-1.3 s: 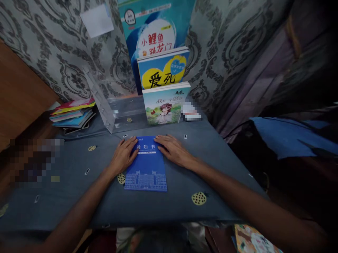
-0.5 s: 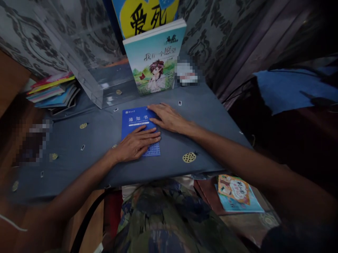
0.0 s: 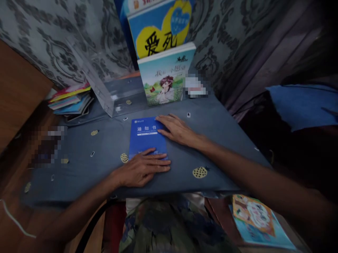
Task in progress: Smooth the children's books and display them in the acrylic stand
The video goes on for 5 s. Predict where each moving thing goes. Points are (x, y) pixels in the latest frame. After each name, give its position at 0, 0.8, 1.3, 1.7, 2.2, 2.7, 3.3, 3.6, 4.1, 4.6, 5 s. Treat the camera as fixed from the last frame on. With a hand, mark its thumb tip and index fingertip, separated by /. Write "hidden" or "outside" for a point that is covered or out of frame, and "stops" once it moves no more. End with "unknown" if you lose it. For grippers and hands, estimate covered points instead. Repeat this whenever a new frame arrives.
blue notice booklet: (148, 141) (147, 142) (147, 142) (148, 142) (149, 142) (147, 143) (135, 87) (147, 141) stops
left hand: (154, 171)/(172, 169) (128, 134)/(136, 128) (120, 169)/(133, 166) (144, 173)/(161, 170) (144, 145)/(140, 138) (143, 136)/(131, 128) (120, 113)/(122, 112) (153, 161)/(153, 153) (132, 127)/(138, 121) (123, 155)/(131, 148) (141, 133)/(143, 129)
right hand: (158, 130)/(153, 119) (157, 130)/(152, 120) (156, 131)/(152, 120) (157, 130)/(152, 120) (157, 130)/(153, 121) (157, 130)/(153, 121) (174, 103)/(167, 100) (164, 114)/(158, 114) (153, 139)/(150, 137) (153, 139)/(149, 135) (162, 110)/(161, 114)

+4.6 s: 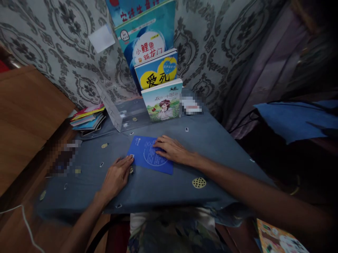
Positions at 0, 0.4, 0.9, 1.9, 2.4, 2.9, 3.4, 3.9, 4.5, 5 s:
blue notice booklet: (151, 154) (152, 153) (151, 153) (151, 145) (146, 126) (148, 124) (156, 101) (156, 113) (155, 97) (159, 102)
left hand: (129, 165)/(136, 159) (146, 146)/(148, 143) (169, 164)/(178, 159) (142, 158)/(150, 156) (134, 130)/(138, 129) (141, 133)/(141, 133) (147, 114)/(149, 111) (149, 122)/(149, 119) (141, 106)/(143, 108) (144, 106)/(145, 108)
right hand: (156, 152)/(152, 148) (164, 127)/(162, 130) (164, 124)/(163, 131) (164, 126)/(164, 131) (169, 122)/(166, 125) (166, 127)/(166, 127) (173, 106)/(172, 107) (172, 117)/(171, 118) (177, 94)/(174, 95) (178, 98)/(175, 99)

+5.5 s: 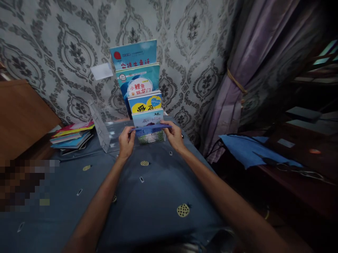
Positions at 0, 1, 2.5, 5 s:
right hand: (162, 126)/(159, 124) (164, 129)/(161, 129) (164, 130)/(161, 126) (153, 148)/(152, 150)

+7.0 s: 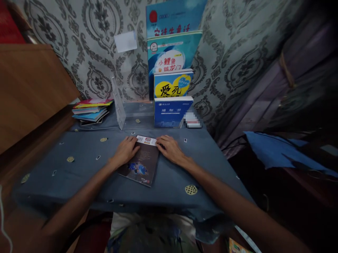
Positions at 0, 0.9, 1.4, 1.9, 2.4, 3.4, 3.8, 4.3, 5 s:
left hand: (139, 146)/(139, 143) (157, 146)/(164, 142) (155, 147)/(164, 142) (154, 146)/(164, 145) (153, 149)/(163, 149) (143, 175)/(156, 177) (139, 186)/(154, 188) (141, 186)/(154, 187) (137, 178)/(147, 172)
right hand: (156, 144)/(154, 145) (163, 133)/(159, 136) (163, 134)/(159, 137) (163, 135)/(158, 138) (163, 137)/(158, 138) (162, 137)/(158, 138) (156, 145)/(153, 145) (144, 164)/(137, 152) (149, 150)/(143, 143)

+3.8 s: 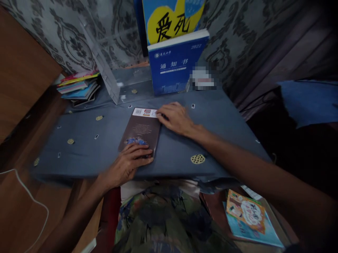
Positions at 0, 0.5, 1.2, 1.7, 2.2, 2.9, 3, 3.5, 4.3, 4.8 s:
left hand: (140, 161)/(156, 161) (141, 160)/(156, 161) (137, 154)/(147, 146) (136, 157)/(138, 138) (118, 142)/(123, 135) (124, 133)/(127, 125) (124, 133)/(127, 126) (125, 132)/(128, 125) (121, 132)/(125, 125) (141, 135)/(145, 126)
right hand: (155, 116)/(153, 116) (143, 139)/(134, 126) (148, 123)/(141, 116) (150, 122)/(143, 116) (155, 119)/(158, 121) (127, 136)/(123, 124) (129, 136)/(125, 124) (152, 124)/(151, 112) stops

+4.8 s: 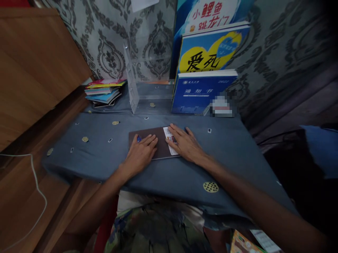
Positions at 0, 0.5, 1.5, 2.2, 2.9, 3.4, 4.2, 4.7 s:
dark brown book: (154, 143) (154, 143) (153, 143) (152, 145) (151, 145) (151, 145) (151, 142) (154, 123)
left hand: (154, 147)/(159, 140) (137, 152)/(141, 145) (162, 156)/(166, 148) (134, 163)/(137, 155) (140, 162)/(149, 154) (136, 162)/(141, 155) (135, 160)/(145, 152) (125, 128)/(116, 107)
right hand: (167, 139)/(166, 128) (148, 154)/(146, 142) (172, 151)/(167, 139) (156, 169)/(153, 153) (162, 165)/(156, 155) (173, 163)/(166, 154) (160, 161)/(155, 148) (167, 134)/(164, 133)

